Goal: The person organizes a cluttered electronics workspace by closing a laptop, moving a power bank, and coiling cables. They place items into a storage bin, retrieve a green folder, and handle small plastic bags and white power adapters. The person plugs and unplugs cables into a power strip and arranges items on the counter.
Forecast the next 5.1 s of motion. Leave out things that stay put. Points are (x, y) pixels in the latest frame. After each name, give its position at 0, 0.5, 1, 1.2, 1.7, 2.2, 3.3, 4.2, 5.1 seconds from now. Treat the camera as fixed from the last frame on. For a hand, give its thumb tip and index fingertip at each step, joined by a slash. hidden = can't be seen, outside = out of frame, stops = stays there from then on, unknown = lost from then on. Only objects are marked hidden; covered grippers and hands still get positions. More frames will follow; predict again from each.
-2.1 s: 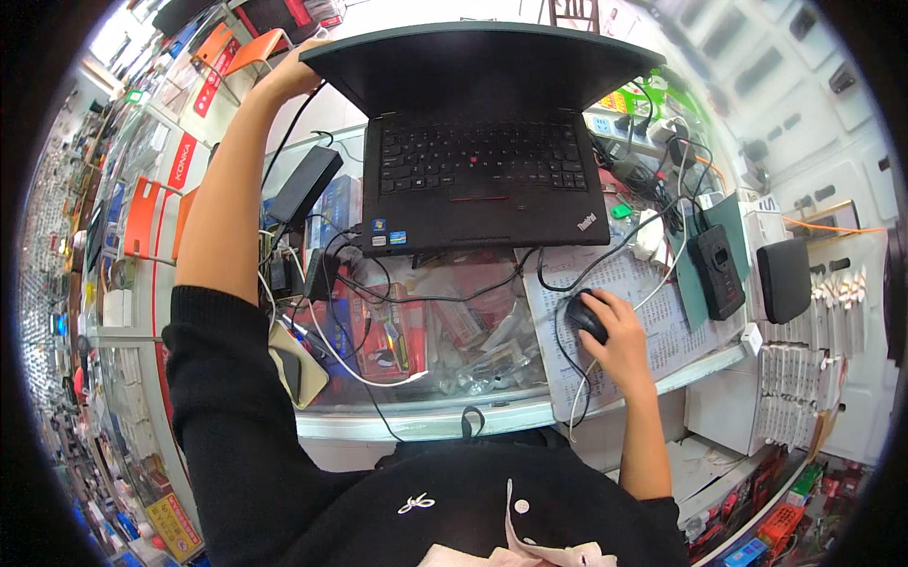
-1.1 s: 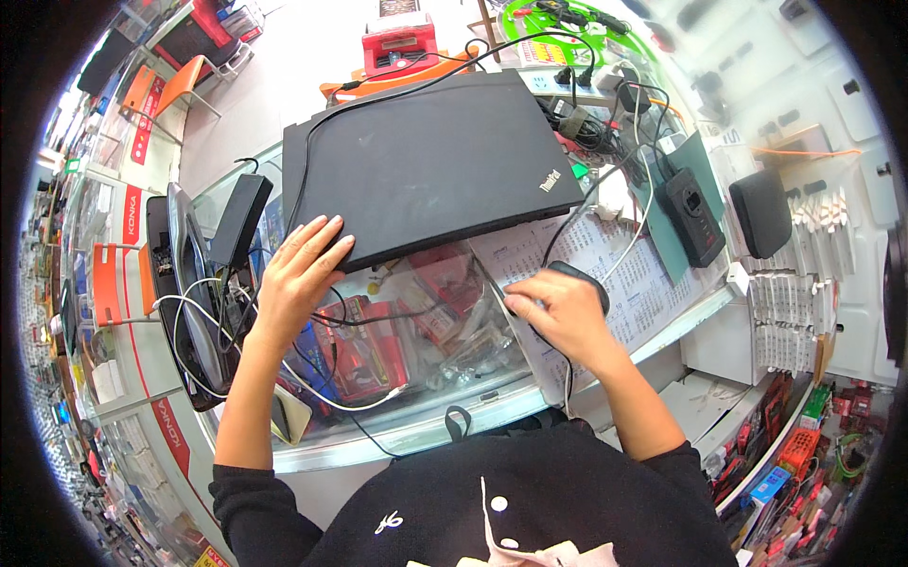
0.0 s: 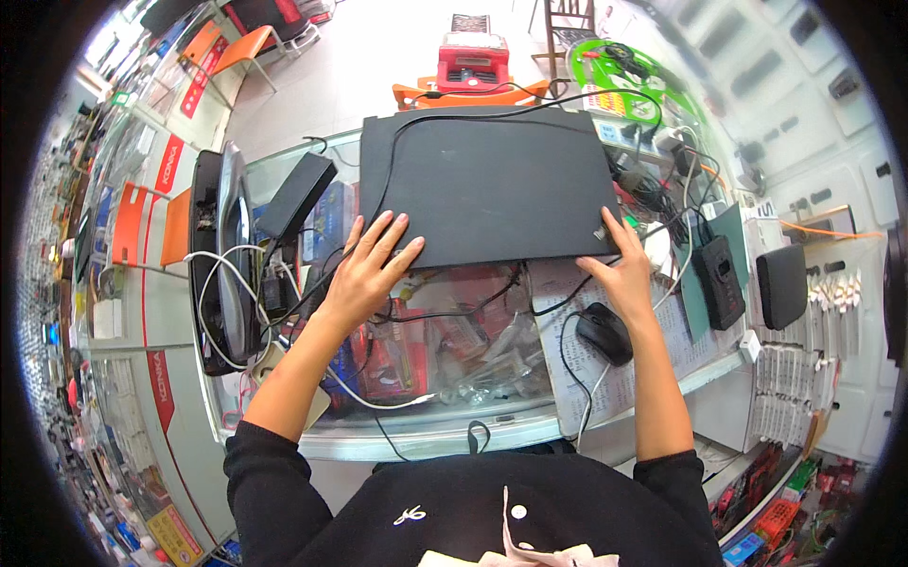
long black laptop power brick: (297, 196) (297, 196) (297, 196) (297, 196) (297, 196) (297, 196) (297, 196) (257, 208) (335, 174)
thin black laptop power cord: (402, 130) (402, 130) (402, 130) (402, 130) (402, 130) (402, 130) (446, 367) (502, 309) (443, 195)
left hand: (397, 268)/(418, 240) (365, 230)/(340, 186) (365, 179)/(361, 181) (370, 191)/(368, 185) (362, 262)/(358, 242) (336, 307)/(327, 276) (300, 243)/(286, 224) (254, 246)/(244, 195) (341, 209)/(311, 175)
right hand: (580, 261)/(606, 207) (581, 201)/(584, 191) (590, 204)/(590, 196) (594, 221)/(595, 206) (615, 231)/(622, 202) (424, 315)/(407, 281) (435, 391)/(415, 380) (503, 358)/(501, 351) (449, 218)/(437, 197)

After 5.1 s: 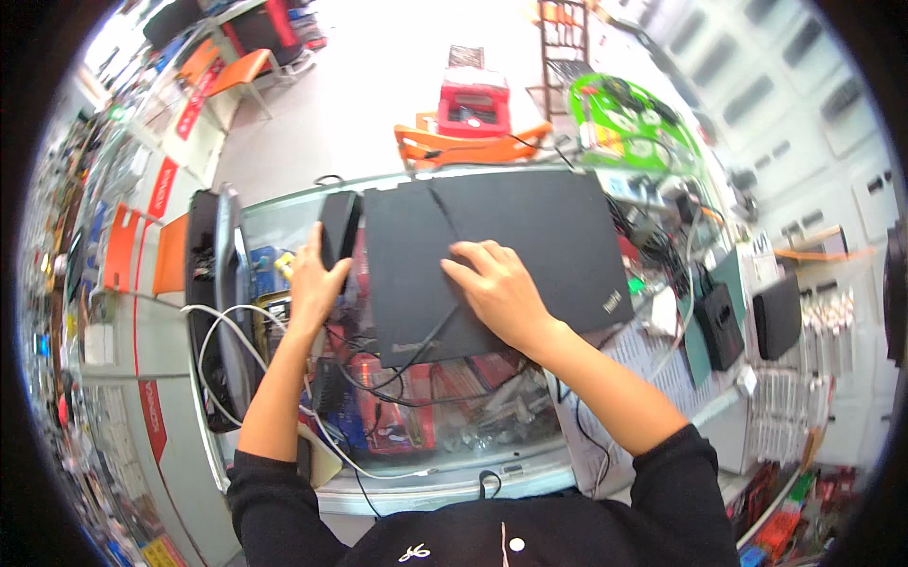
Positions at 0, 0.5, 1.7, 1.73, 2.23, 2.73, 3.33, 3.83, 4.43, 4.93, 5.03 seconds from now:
long black laptop power brick: (339, 227) (336, 248) stops
black box-shaped electronic device: (719, 326) (719, 326) (828, 319) (825, 316) (782, 335) (788, 383) (733, 373) (706, 354) (716, 352) stops
thick black USB cable: (549, 377) (549, 377) (655, 311) (646, 317) (502, 304) (544, 312) (505, 343) (498, 332) (503, 365) (509, 429) (513, 436)
left hand: (345, 263)/(313, 225) (315, 268)/(294, 237) (525, 420)/(522, 414) (494, 439)/(491, 433) (200, 514)/(227, 482) (300, 493)/(290, 482) (434, 499)/(430, 488) (448, 482)/(457, 460) (429, 476)/(424, 459) (350, 363)/(343, 352) (360, 351)/(351, 342)
right hand: (463, 284)/(450, 263) (674, 340)/(681, 319) (839, 347)/(819, 288) (837, 345)/(817, 286) (793, 362)/(777, 331) (792, 407)/(781, 374) (726, 410)/(746, 351) (716, 376)/(714, 330) (685, 389)/(681, 360) (563, 400)/(546, 370) (547, 389)/(532, 356)

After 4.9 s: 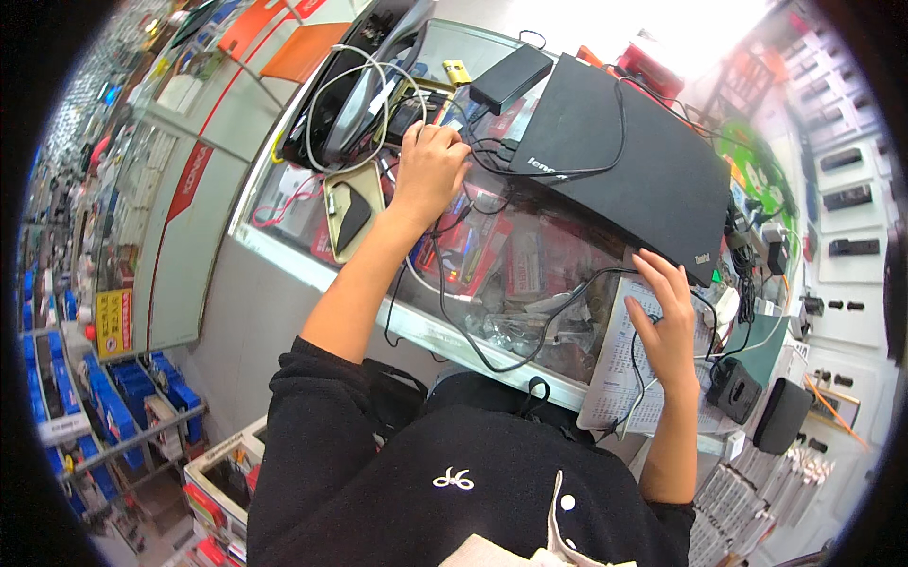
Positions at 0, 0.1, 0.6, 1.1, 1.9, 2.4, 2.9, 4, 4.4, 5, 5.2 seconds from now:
thick black USB cable: (546, 326) (546, 335) (526, 320) (495, 309) (689, 374) (805, 412) (694, 414) stops
black wall adapter with bundled cord: (776, 257) (776, 257) (776, 257) (776, 257) (776, 257) (776, 257) (776, 257) (767, 245) (770, 248) (818, 363) (796, 422)
white charger with white cable: (791, 315) (791, 315) (791, 315) (791, 315) (791, 315) (791, 315) (791, 315) (758, 266) (759, 263) (770, 280) (787, 304)
left hand: (467, 163)/(468, 151) (481, 161)/(479, 148) (475, 155)/(472, 141) (452, 139)/(450, 130) unknown
right hand: (634, 303)/(640, 261) (627, 284)/(634, 244) (534, 192)/(551, 147) (505, 190)/(520, 144) (507, 390)/(482, 349) (775, 433)/(772, 426) (791, 360)/(794, 344) (759, 265)/(771, 219) (763, 265)/(775, 221) (803, 377)/(834, 343) (782, 435)/(818, 409)

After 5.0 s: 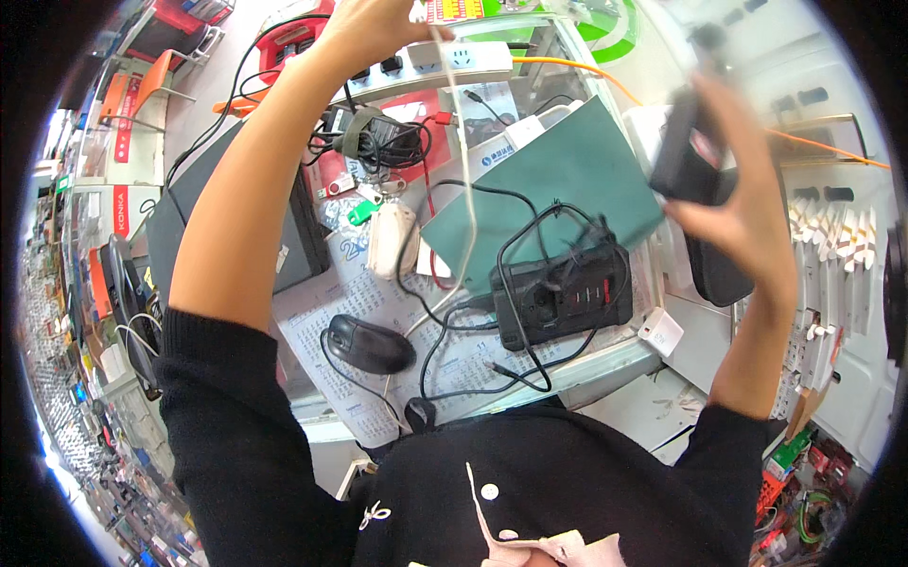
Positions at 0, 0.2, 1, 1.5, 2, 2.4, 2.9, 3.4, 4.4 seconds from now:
black box-shaped electronic device: (562, 295) (562, 295) (562, 295) (562, 295) (562, 295) (551, 292) (761, 455) (597, 539) outside
thick black USB cable: (528, 347) (528, 347) (528, 347) (528, 347) (528, 347) (528, 347) (600, 399) (527, 444) outside
black wall adapter with bundled cord: (690, 146) (732, 275) (468, 324) (576, 177) (372, 166) (191, 387) (267, 385) (291, 330) (291, 330)
white charger with white cable: (457, 113) (441, 183) stops
left hand: (433, 41)/(432, 6) (388, 108)/(403, 41) (453, 421)/(473, 406) (495, 317)/(486, 287) (321, 217)/(316, 183) (195, 433)/(200, 394) (254, 421)/(264, 408) (277, 395)/(249, 371) (354, 389)/(315, 368)
right hand: (678, 193)/(691, 75) (710, 318)/(772, 224) (620, 458)/(619, 270) (597, 224)/(568, 197) (466, 176)/(452, 133) (575, 318)/(544, 256) (690, 499)/(794, 399) (545, 549)/(650, 511) outside

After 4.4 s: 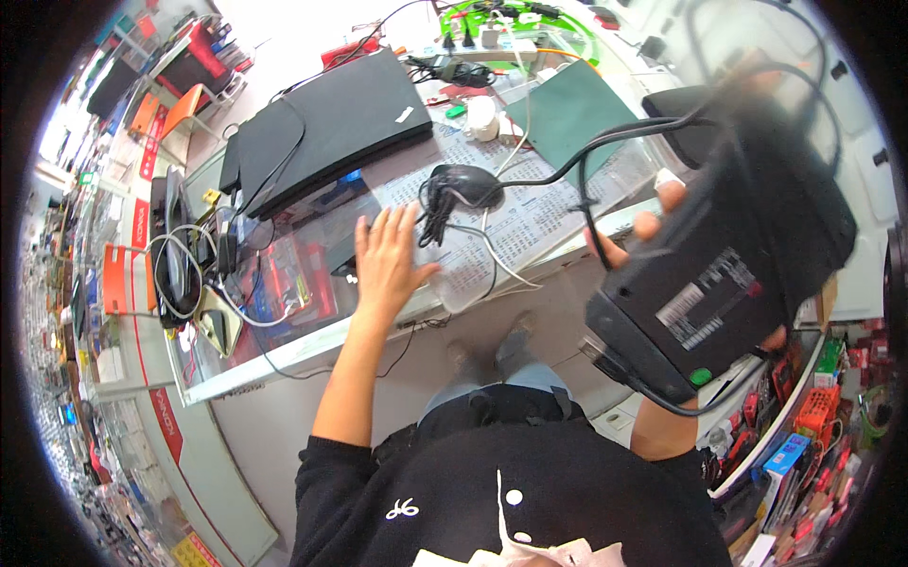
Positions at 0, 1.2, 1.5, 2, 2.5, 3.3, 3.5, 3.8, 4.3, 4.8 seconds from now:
black box-shaped electronic device: (724, 269) (810, 363) (827, 394) (818, 408) (860, 425) (832, 409) stops
thick black USB cable: (738, 71) (812, 327) (832, 377) (816, 413) (829, 410) (847, 404) (847, 404) (841, 418) (824, 429) hidden
black wall adapter with bundled cord: (348, 266) (779, 278) (789, 348) (790, 373) (855, 405) (836, 397) (836, 397) hidden hidden hidden
left hand: (435, 260)/(414, 205) (818, 322)/(815, 308) (821, 360)/(818, 353) (827, 364)/(816, 386) (866, 390)/(858, 404) (812, 420)/(827, 411) (807, 410)/(823, 390) (818, 410)/(821, 409) (826, 444)/(826, 439) (827, 426)/(833, 428)
right hand: (776, 332)/(694, 163) (812, 380)/(791, 348) (817, 418)/(823, 377) (811, 445)/(816, 414) (864, 439)/(864, 423) (827, 405)/(825, 410) (839, 441)/(835, 439) (806, 469)/(818, 463) (797, 467)/(810, 447) (812, 474)/(830, 459)

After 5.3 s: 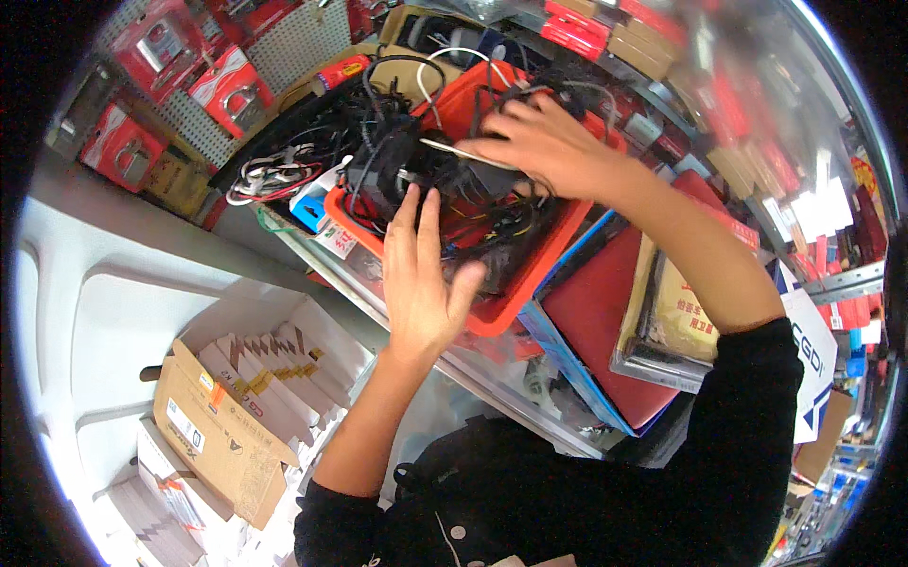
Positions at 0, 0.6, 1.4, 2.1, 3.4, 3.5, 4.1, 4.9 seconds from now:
tangled bundle of black cables: (490, 167) (508, 168) hidden hidden hidden hidden hidden hidden
left hand: (489, 262)/(438, 191) (507, 243)/(500, 194) outside outside outside outside outside outside
right hand: (533, 180)/(467, 142) (579, 189)/(556, 132) outside outside outside outside outside outside

